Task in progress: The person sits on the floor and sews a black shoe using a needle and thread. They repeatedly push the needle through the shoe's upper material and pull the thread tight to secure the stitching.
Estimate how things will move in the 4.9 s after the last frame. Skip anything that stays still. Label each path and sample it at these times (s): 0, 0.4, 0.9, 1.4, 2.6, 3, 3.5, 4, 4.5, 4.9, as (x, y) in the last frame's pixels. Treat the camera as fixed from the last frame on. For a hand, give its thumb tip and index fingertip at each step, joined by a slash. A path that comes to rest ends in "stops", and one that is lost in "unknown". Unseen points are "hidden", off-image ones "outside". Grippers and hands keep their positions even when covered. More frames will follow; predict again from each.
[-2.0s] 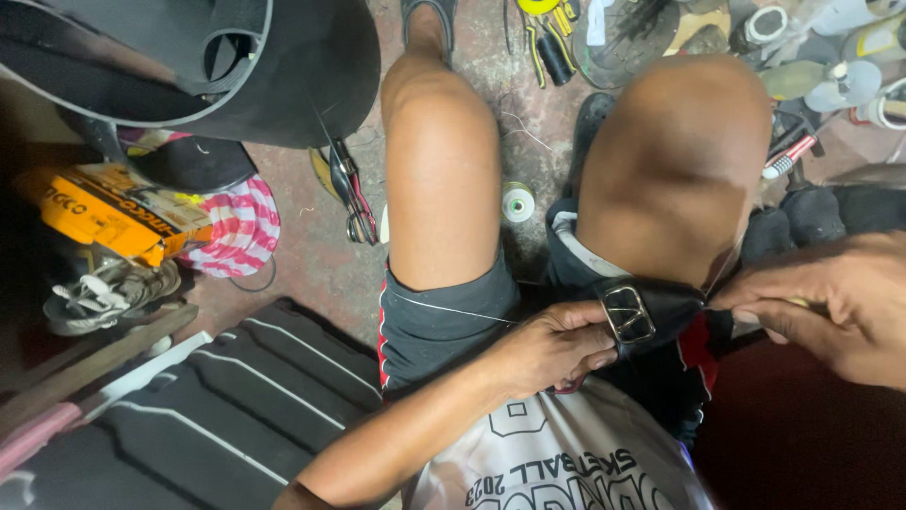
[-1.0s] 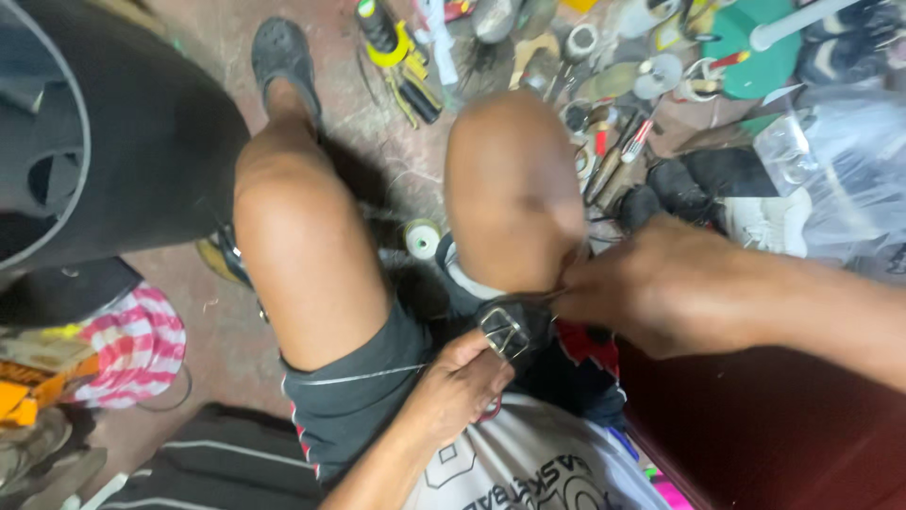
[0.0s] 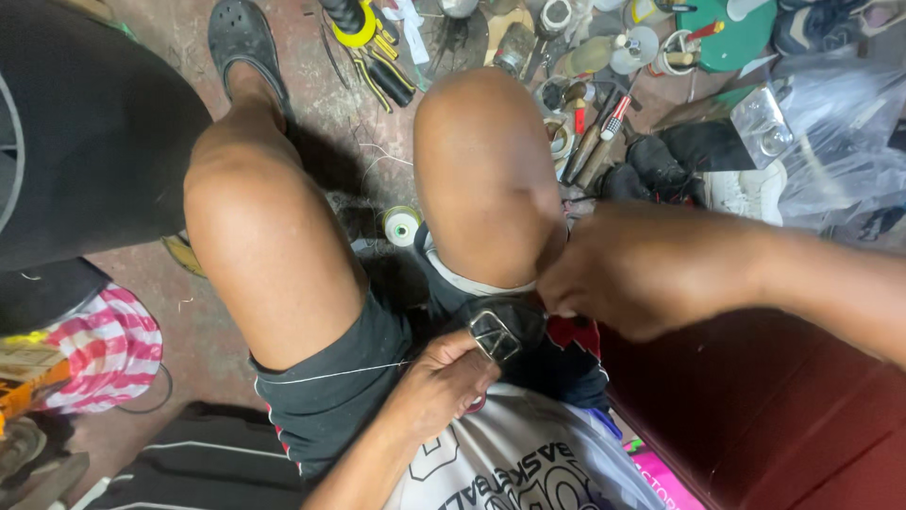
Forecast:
black buckled shoe: (495, 336) (490, 326) (499, 333) (502, 331) (471, 349) (409, 442) stops
wooden-handled sewing awl: hidden hidden hidden hidden (591, 288) (591, 295) (590, 307) stops
white sewing thread: (347, 373) (339, 375) (342, 373) (343, 371) (401, 357) (367, 384) (273, 420) (276, 419) (286, 419) (290, 416)
left hand: (489, 355)/(504, 351) (484, 350)/(495, 354) (494, 352)/(501, 364) (497, 356)/(523, 355) (388, 400)/(400, 353) (294, 419)/(330, 378) (316, 447)/(354, 403) (321, 480)/(345, 412) (328, 481)/(366, 404) (323, 481)/(366, 402)
right hand: (572, 308)/(582, 311) (585, 296)/(558, 291) (589, 295)/(595, 301) (599, 294)/(601, 307) (581, 306)/(577, 284) (547, 369)/(521, 309) (345, 434)/(318, 416) (351, 421)/(334, 410) (357, 419)/(343, 408) (362, 415)/(348, 408)

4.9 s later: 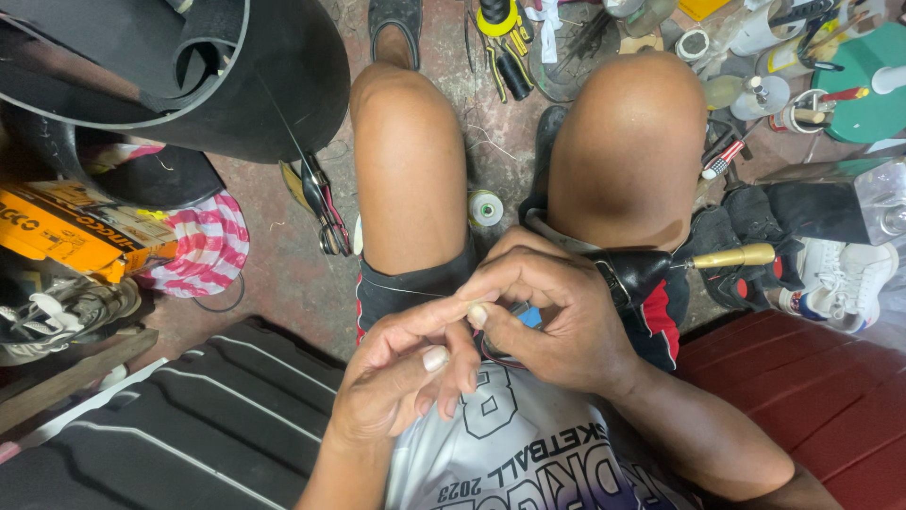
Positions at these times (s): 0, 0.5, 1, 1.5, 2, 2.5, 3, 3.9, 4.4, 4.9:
black buckled shoe: (603, 282) (603, 282) (603, 282) (603, 282) (586, 287) (579, 282) (588, 276) (579, 295) stops
wooden-handled sewing awl: (729, 256) (729, 256) (729, 256) (729, 256) (707, 251) (708, 254) (670, 262) (676, 271) stops
white sewing thread: (418, 292) (416, 290) (415, 289) (488, 309) (531, 282) (491, 267) (416, 281) (430, 298) stops
left hand: (435, 353)/(478, 303) (440, 348)/(483, 292) (445, 339)/(482, 290) (449, 303)/(449, 286) (498, 293)/(494, 285) (457, 292)/(446, 238) (506, 311)/(513, 316) (565, 309)/(576, 326) (566, 315)/(562, 332) (557, 312)/(555, 326)
right hand: (479, 308)/(470, 297) (479, 306)/(467, 289) (485, 291)/(472, 280) (584, 267)/(580, 223) (681, 266)/(686, 225) (680, 271)/(671, 253) (680, 273)/(670, 258) (680, 282)/(666, 268) (673, 291)/(664, 275) (681, 286)/(681, 277)

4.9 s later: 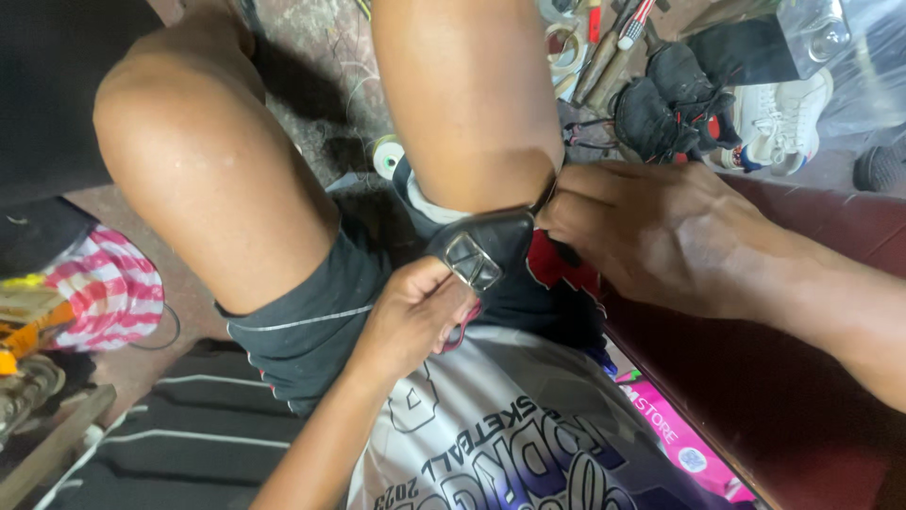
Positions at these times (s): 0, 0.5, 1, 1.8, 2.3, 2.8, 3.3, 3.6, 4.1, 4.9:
black buckled shoe: (471, 264) (471, 270) (463, 269) (495, 242) (533, 212) (533, 212) (533, 212) (533, 212) (533, 212) (461, 277)
wooden-handled sewing awl: (556, 220) (559, 214) (600, 178) (616, 223) (620, 197) (605, 206) outside (848, 13) (578, 237) (563, 213)
white sewing thread: (311, 320) (316, 328) (542, 196) (556, 229) (519, 245) (540, 230) (608, 135) (544, 214) (549, 249) (351, 322)
left hand: (469, 283)/(469, 301) (463, 284)/(469, 306) (438, 288)/(461, 279) (546, 235)/(546, 220) (514, 255)/(525, 174) (561, 271)/(553, 117) (564, 271)/(532, 113) (573, 248)/(527, 92) (570, 258)/(552, 135) (262, 357)/(267, 390)
right hand: (568, 239)/(564, 228) (549, 242)/(587, 207) (561, 225)/(643, 164) (588, 298)/(629, 203) (573, 244)/(575, 237) (546, 229)/(552, 215) outside (647, 113)/(623, 94) (580, 229)/(553, 205) (499, 259)/(496, 212)

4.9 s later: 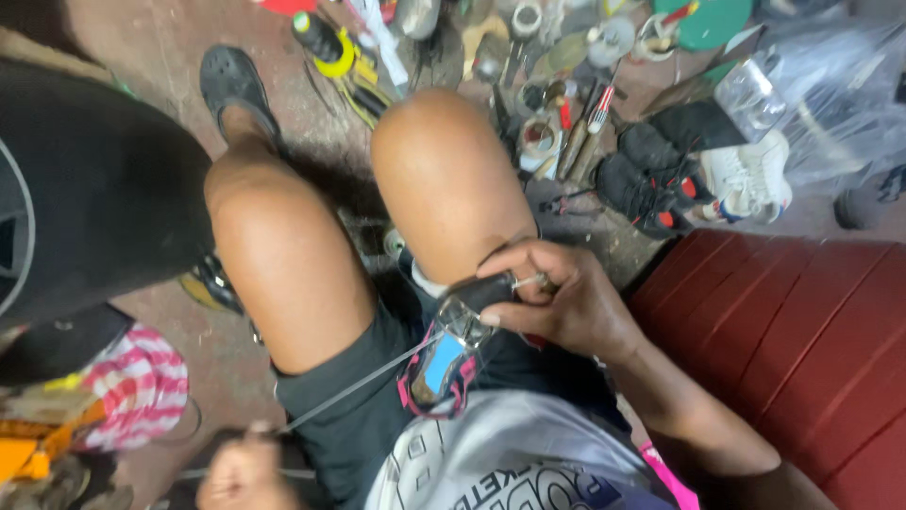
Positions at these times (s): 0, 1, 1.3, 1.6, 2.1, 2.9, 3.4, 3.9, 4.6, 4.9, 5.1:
black buckled shoe: (456, 337) (452, 336) (439, 350) (440, 346) (443, 349) (452, 359) (505, 340) (510, 337) (516, 353) (500, 365) (490, 375)
wooden-handled sewing awl: (538, 279) (544, 297) (548, 298) (519, 298) (539, 284) (553, 280) (616, 272) (648, 267) (654, 291) (640, 310) (637, 319)
white sewing thread: (361, 382) (471, 289) (477, 306) (490, 308) (524, 200) (361, 333) stops
left hand: (278, 421)/(282, 453) (422, 343)/(400, 387) (417, 348)/(411, 386) (414, 357)/(392, 385) (442, 363)/(424, 381) (231, 324)/(204, 306) (327, 220)/(334, 206) (247, 146)/(260, 147) (252, 139)/(260, 147) (247, 168)/(254, 158) (235, 226)/(249, 216)
right hand: (490, 319)/(486, 278) (518, 361)/(506, 224) (511, 379)/(495, 249) (494, 335)/(496, 301) (539, 253)/(534, 280) (548, 248)/(552, 260) (635, 219)/(623, 252) (681, 233)/(662, 248) (691, 257)/(671, 269) (675, 269)/(654, 287) (666, 284)/(645, 297)

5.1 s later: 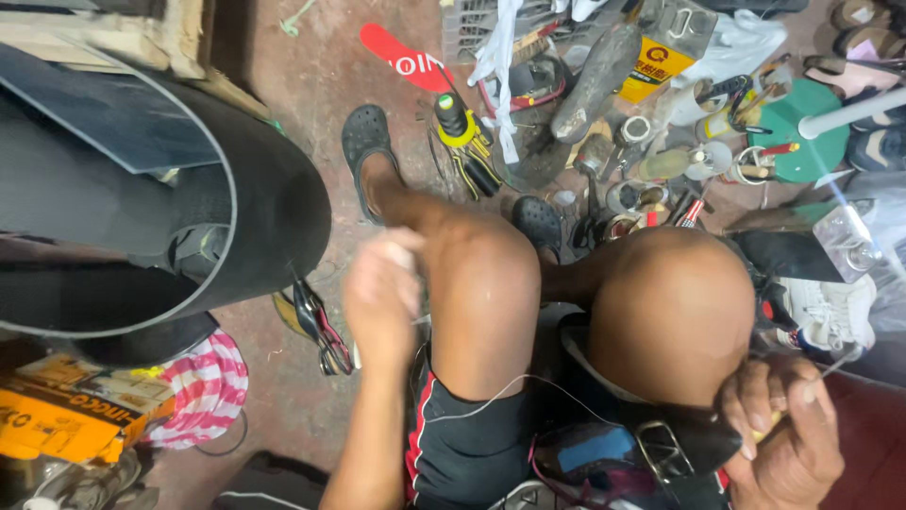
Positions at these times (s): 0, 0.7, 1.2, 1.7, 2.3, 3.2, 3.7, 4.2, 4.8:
black buckled shoe: (637, 450) (628, 428) (584, 432) (580, 435) (579, 424) (593, 421) (611, 412) (618, 419) (618, 425)
wooden-handled sewing awl: (776, 419) (721, 406) (791, 389) (721, 443) (639, 378) (659, 372) hidden hidden (651, 385)
white sewing thread: (521, 378) (521, 378) (631, 351) (684, 360) (678, 351) (669, 337) (665, 343) (577, 382) (469, 429)
left hand: (401, 267)/(414, 260) (658, 446)/(630, 373) (541, 395)/(584, 343) (543, 401)/(589, 364) (550, 400)/(584, 356) (599, 377)/(613, 356) (636, 378)/(646, 353) (645, 387)/(652, 357) (639, 385)/(641, 353)
right hand: (811, 392)/(784, 400) (721, 361)/(705, 367) (814, 350)/(770, 340) (657, 428)/(644, 400) (641, 418)/(615, 390) (698, 420)/(660, 370) (709, 409)/(657, 365) (703, 396)/(662, 379) (705, 401)/(688, 385)

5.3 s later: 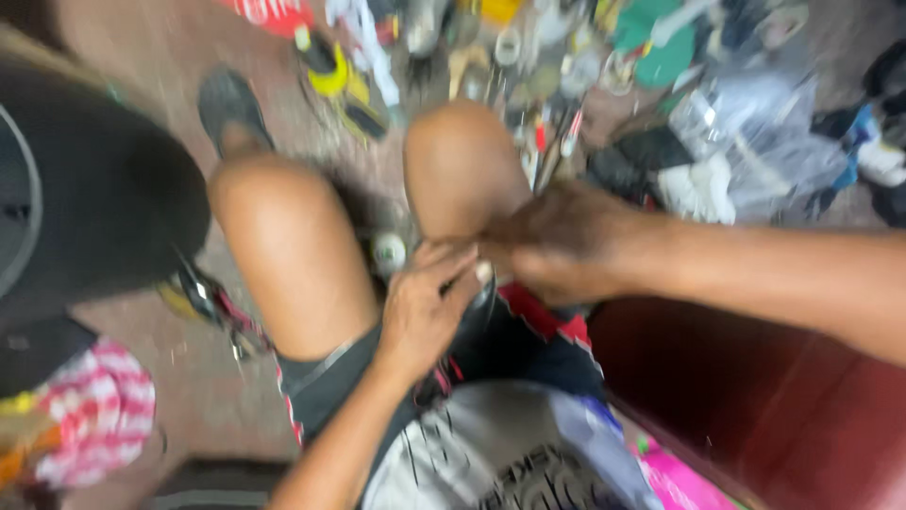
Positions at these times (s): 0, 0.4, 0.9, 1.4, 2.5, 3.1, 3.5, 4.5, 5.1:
black buckled shoe: (473, 312) (469, 296) (466, 273) (475, 259) (465, 274) (466, 273) (457, 277) (459, 281) (456, 285)
wooden-handled sewing awl: (533, 267) (561, 263) (600, 258) (587, 264) (596, 244) (597, 239) (594, 251) (580, 261) (564, 269)
white sewing thread: (324, 358) (312, 368) (310, 346) (344, 326) (370, 340) (425, 307) (318, 347) (309, 345) (296, 357)
left hand: (482, 273)/(476, 244) (437, 313)/(442, 324) (447, 290)/(463, 272) (490, 275)/(495, 253) (196, 392)/(185, 405) (384, 340)/(374, 339) (429, 301)/(438, 296) (458, 297)/(448, 318) (460, 302)/(453, 317)
right hand: (528, 274)/(508, 264) (554, 278)/(546, 266) (580, 272)/(562, 263) (575, 271)/(556, 256) (574, 261)/(559, 257) (576, 258)/(559, 250) (567, 271)/(549, 256) (584, 261)/(561, 251) (575, 270)/(556, 261)

